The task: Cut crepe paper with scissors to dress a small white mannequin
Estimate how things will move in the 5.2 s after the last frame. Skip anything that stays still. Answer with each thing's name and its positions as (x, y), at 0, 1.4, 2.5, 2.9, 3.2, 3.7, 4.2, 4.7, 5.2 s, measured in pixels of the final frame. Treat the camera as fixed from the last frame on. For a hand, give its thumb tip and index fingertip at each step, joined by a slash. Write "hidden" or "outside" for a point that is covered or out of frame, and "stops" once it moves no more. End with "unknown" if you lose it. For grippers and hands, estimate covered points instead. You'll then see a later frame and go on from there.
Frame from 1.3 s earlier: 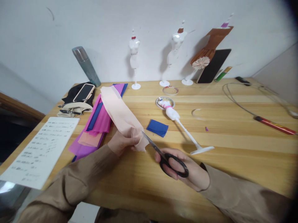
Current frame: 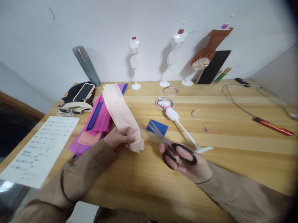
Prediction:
black-handled scissors: (169, 145) (154, 156) (155, 148) (163, 144) (189, 136) (191, 117) (188, 108) (192, 99) (179, 109)
pale peach crepe paper sheet: (122, 115) (118, 120) (126, 122) (125, 122) (123, 122) (136, 126) (151, 128) (165, 124) (158, 127)
left hand: (140, 140)/(135, 139) (158, 144)/(155, 149) (121, 117)/(117, 120) (121, 114)/(119, 113) (115, 111)/(116, 105) (129, 102)/(130, 100) (147, 107)/(144, 109) (172, 129)/(166, 115) (159, 115)/(149, 103)
right hand: (175, 147)/(161, 153) (151, 170)/(149, 160) (154, 151)/(146, 146) (168, 148)/(150, 142) (203, 153)/(166, 133) (201, 132)/(167, 115) (175, 119)/(172, 108) (172, 111)/(180, 92) (163, 122)/(168, 101)

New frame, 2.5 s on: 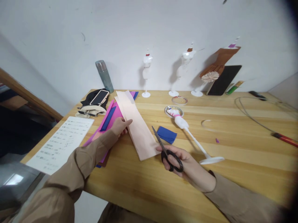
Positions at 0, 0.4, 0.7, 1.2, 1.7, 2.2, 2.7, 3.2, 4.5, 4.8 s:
black-handled scissors: (165, 152) (173, 147) (198, 139) (199, 122) (197, 115) (201, 108) (189, 116) (191, 115) (199, 116) (199, 110)
pale peach crepe paper sheet: (137, 126) (137, 125) (138, 124) (151, 127) (165, 128) (177, 127) (170, 129) (170, 130) (164, 125) (168, 124)
left hand: (132, 121)/(128, 123) (134, 117)/(132, 117) (132, 114)/(132, 109) (146, 107)/(147, 105) (162, 112)/(158, 113) (183, 131)/(177, 120) (171, 119)/(162, 109) (170, 131)/(163, 134) (156, 101)/(156, 102) (157, 105)/(151, 100)
right hand: (165, 152)/(155, 150) (178, 150)/(160, 146) (210, 154)/(177, 136) (208, 134)/(178, 120) (185, 123)/(182, 115) (183, 118)/(190, 101) (174, 127)/(178, 108) (177, 125)/(181, 108) (216, 115)/(178, 114) (198, 109)/(182, 108)

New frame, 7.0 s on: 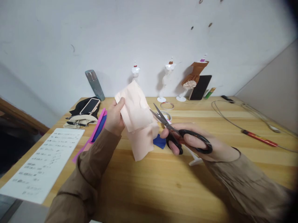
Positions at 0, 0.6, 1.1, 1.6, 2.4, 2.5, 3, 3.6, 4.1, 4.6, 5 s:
black-handled scissors: (174, 132) (170, 137) (173, 135) (169, 137) (177, 138) (189, 122) (182, 129) (180, 122) (174, 124) (165, 133) (163, 136)
pale peach crepe paper sheet: (138, 120) (137, 119) (135, 118) (135, 119) (134, 114) (132, 110) (168, 121) (142, 127) (146, 137) (139, 130) (140, 131)
left hand: (125, 97)/(126, 91) (123, 96)/(124, 90) (120, 98)/(121, 92) (121, 97)/(122, 92) (120, 94)/(120, 88) (118, 94)/(117, 90) (156, 132)/(149, 137) (131, 100)/(129, 97) (134, 104)/(132, 102) (126, 103)/(125, 100) (123, 105)/(126, 102)
right hand: (185, 138)/(163, 137) (176, 143)/(159, 143) (186, 145)/(163, 143) (184, 148)/(162, 147) (196, 152)/(168, 145) (194, 131)/(176, 124) (163, 136)/(167, 114) (161, 133)/(169, 108) (161, 130)/(165, 119) (175, 135)/(157, 141) (170, 137)/(156, 144)

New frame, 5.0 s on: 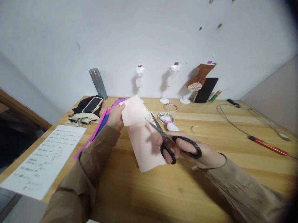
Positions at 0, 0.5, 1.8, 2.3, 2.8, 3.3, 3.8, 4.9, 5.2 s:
black-handled scissors: (167, 138) (167, 131) (174, 129) (175, 129) (175, 127) (176, 129) (174, 128) (168, 129) (172, 127)
pale peach crepe paper sheet: (142, 131) (142, 126) (145, 119) (147, 119) (147, 119) (145, 119) (144, 118) (145, 124) (144, 123)
left hand: (126, 105)/(130, 102) (133, 100)/(133, 97) (146, 114)/(139, 96) (147, 113)/(139, 96) (147, 114)/(140, 98) (145, 116)/(139, 96) (145, 116)/(139, 97) (149, 116)/(141, 98) (147, 117)/(141, 99)
right hand: (176, 140)/(159, 146) (176, 132)/(155, 137) (186, 126)/(163, 134) (183, 127)/(165, 133) (188, 127)/(164, 132) (187, 129)/(166, 134) (186, 130)/(163, 134) (175, 141)/(155, 131) (182, 127)/(162, 129)

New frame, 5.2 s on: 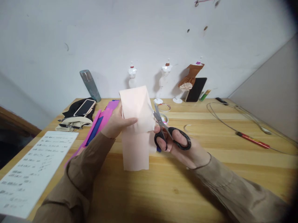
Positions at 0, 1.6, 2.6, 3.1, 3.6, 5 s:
black-handled scissors: (164, 129) (163, 129) (165, 132) (158, 135) (163, 125) (166, 123)
pale peach crepe paper sheet: (137, 126) (137, 123) (143, 122) (130, 122) (133, 126) (142, 123)
left hand: (140, 119)/(133, 101) (138, 116)/(131, 98) (147, 118)/(132, 100) (125, 104)/(121, 97) (129, 108)/(127, 101) (142, 118)/(135, 106)
right hand: (173, 130)/(155, 132) (170, 130)/(154, 132) (171, 130)/(154, 132) (155, 141)/(148, 139) (169, 132)/(162, 120) (169, 129)/(165, 117)

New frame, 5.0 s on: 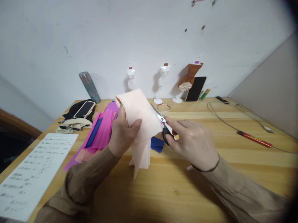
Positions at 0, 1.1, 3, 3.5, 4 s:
black-handled scissors: (165, 124) (163, 124) (153, 138) (154, 137) (153, 140)
pale peach crepe paper sheet: (141, 124) (140, 126) (133, 136) (135, 136) (135, 133)
left hand: (141, 119)/(133, 107) (138, 117)/(132, 105) (123, 110)/(134, 112) (126, 111)/(131, 107) (126, 110)/(129, 105)
right hand: (168, 130)/(164, 118) (168, 131)/(162, 121) (155, 149)/(140, 136) (154, 147)/(149, 136) (158, 144)/(140, 139)

